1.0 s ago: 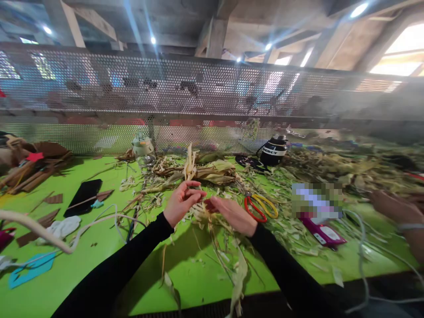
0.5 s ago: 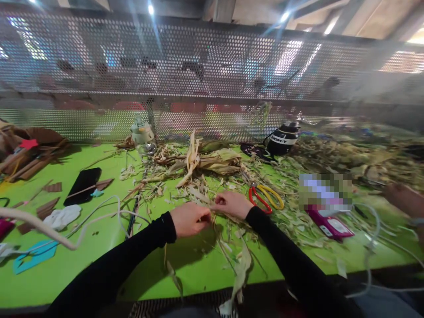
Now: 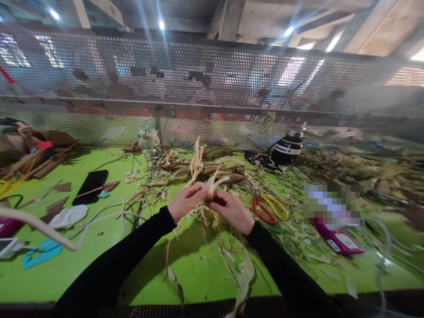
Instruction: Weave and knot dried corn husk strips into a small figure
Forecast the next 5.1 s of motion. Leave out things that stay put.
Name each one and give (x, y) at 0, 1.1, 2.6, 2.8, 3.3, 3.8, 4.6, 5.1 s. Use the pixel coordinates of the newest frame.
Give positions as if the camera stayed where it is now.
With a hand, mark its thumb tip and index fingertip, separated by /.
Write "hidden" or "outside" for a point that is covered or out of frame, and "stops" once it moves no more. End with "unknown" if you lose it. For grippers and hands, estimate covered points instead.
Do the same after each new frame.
pale dried corn husk strip: (210, 188) (195, 182) (211, 184) (208, 183) (210, 189) (203, 188) (198, 192) (204, 191)
left hand: (210, 190)/(213, 192) (192, 170)/(201, 172) (206, 196)/(206, 194) (204, 189)/(202, 192) (211, 199)/(203, 197) (201, 195)/(200, 192) (196, 190)/(198, 193) (199, 196)/(197, 196)
right hand: (207, 200)/(212, 205) (196, 199)/(198, 205) (211, 182)/(211, 189) (213, 182)/(214, 190) (213, 183)/(213, 187) (211, 185)/(208, 188) (204, 191)/(203, 192) (215, 188)/(211, 179)

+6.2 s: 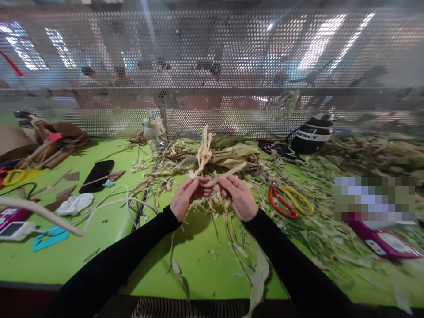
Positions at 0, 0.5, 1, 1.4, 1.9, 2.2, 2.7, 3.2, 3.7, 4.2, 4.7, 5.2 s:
pale dried corn husk strip: (211, 182) (213, 181) (207, 189) (207, 186) (200, 187) (207, 188) (208, 194) (210, 187) (210, 188) (209, 190) (210, 190) (213, 190)
left hand: (200, 179)/(206, 180) (208, 187)/(205, 185) (213, 195)/(213, 198) (205, 184)/(206, 185) (200, 182)/(201, 182) (211, 193)/(209, 192) (216, 199)/(215, 203) (212, 193)/(216, 203) (210, 188)/(212, 196) (206, 185)/(207, 193) (211, 191)/(205, 187) (212, 193)/(209, 194)
right hand: (217, 177)/(216, 183) (216, 176)/(216, 184) (207, 187)/(205, 188) (212, 188)/(212, 188) (203, 196)/(203, 198) (204, 191)/(207, 192) (209, 187)/(207, 185) (214, 185)/(217, 180) (214, 185)/(218, 181) (213, 187)/(217, 179) (215, 185)/(214, 182) (216, 182)/(218, 179)

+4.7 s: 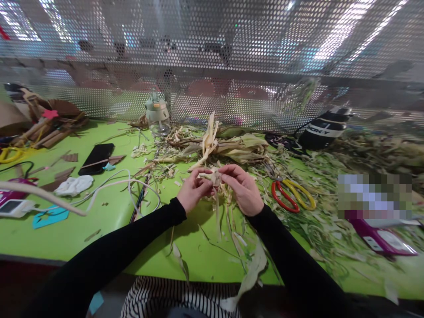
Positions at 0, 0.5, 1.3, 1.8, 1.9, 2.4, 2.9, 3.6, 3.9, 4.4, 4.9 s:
pale dried corn husk strip: (216, 179) (219, 180) (216, 187) (214, 180) (217, 176) (217, 188) (214, 181) (214, 180) (219, 184) (212, 177) (209, 179)
left hand: (218, 181)/(211, 176) (218, 183)/(214, 184) (223, 191)/(219, 190) (217, 193)/(220, 192) (218, 191)/(218, 191) (213, 183)/(214, 181) (211, 179)/(211, 175) (219, 185)/(207, 174) (220, 190)/(211, 182) (207, 175)/(203, 173) (216, 185)/(210, 185)
right hand: (222, 174)/(220, 172) (223, 172)/(225, 169) (214, 178)/(212, 181) (214, 178)/(212, 176) (216, 176)/(215, 173) (211, 184)/(212, 183) (215, 176)/(220, 178) (212, 177)/(209, 182) (212, 179)/(213, 179) (216, 172)/(213, 179) (213, 180)/(213, 181)

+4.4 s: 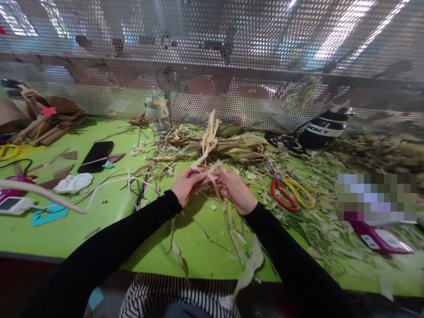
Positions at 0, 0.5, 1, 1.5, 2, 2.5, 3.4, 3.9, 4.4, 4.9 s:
pale dried corn husk strip: (211, 175) (209, 177) (212, 174) (213, 176) (213, 174) (207, 176) (221, 184) (210, 183) stops
left hand: (207, 173)/(203, 171) (216, 184)/(210, 183) (215, 178)/(209, 180) (215, 177)/(212, 177) (214, 177)/(209, 179) (217, 185)/(213, 183) (219, 186)/(213, 189) (218, 183)/(214, 187) (214, 185)/(216, 185) (219, 184)/(215, 186)
right hand: (215, 171)/(213, 178) (212, 179)/(213, 179) (216, 174)/(219, 173) (216, 171)/(212, 180) (213, 180)/(213, 179) (211, 181)/(207, 181) (229, 169)/(223, 173) (217, 182)/(213, 185) (216, 186)/(212, 179) (213, 181)/(212, 180)

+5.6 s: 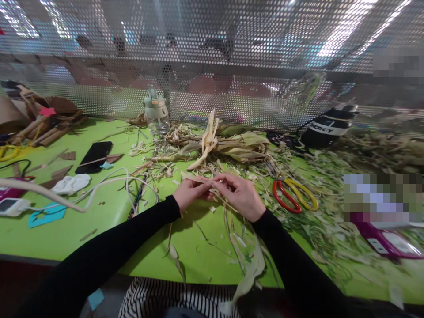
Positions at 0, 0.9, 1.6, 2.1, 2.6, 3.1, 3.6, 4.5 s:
pale dried corn husk strip: (209, 182) (211, 184) (213, 183) (214, 182) (212, 175) (212, 179) (209, 172) (215, 178)
left hand: (216, 183)/(214, 184) (214, 182)/(205, 182) (217, 187)/(210, 184) (216, 186)/(209, 186) (211, 180)/(204, 183) (218, 188)/(212, 187) (208, 174)/(202, 168) (216, 181)/(211, 182)
right hand: (214, 182)/(212, 184) (216, 186)/(213, 188) (217, 183)/(216, 185) (215, 183)/(215, 181) (210, 184)/(212, 184) (214, 180)/(215, 184) (205, 193)/(208, 200) (232, 167)/(221, 177)

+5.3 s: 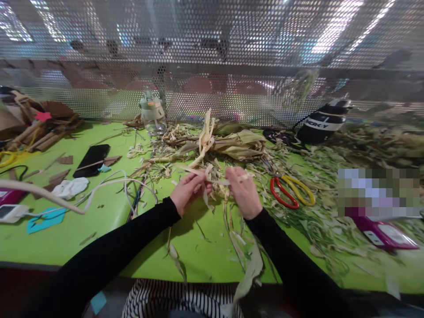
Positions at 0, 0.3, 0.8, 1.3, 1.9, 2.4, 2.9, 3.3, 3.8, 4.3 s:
pale dried corn husk strip: (205, 178) (205, 178) (208, 177) (210, 176) (212, 185) (213, 200) (217, 200) (213, 191) (207, 184) (201, 178)
left hand: (206, 175)/(207, 175) (207, 180)/(205, 176) (208, 180)/(207, 182) (209, 180)/(208, 175) (217, 188)/(215, 192) (218, 201)/(213, 211) (230, 209)/(228, 215) (215, 185)/(220, 194) (207, 178)/(211, 178) (202, 169)/(207, 174)
right hand: (222, 169)/(224, 178) (202, 187)/(209, 190) (210, 183)/(210, 187) (208, 189)/(211, 196) (214, 178)/(212, 185) (208, 186)/(208, 187) (210, 184)/(207, 186) (216, 179)/(218, 186) (209, 185)/(216, 194) (219, 175)/(222, 179)

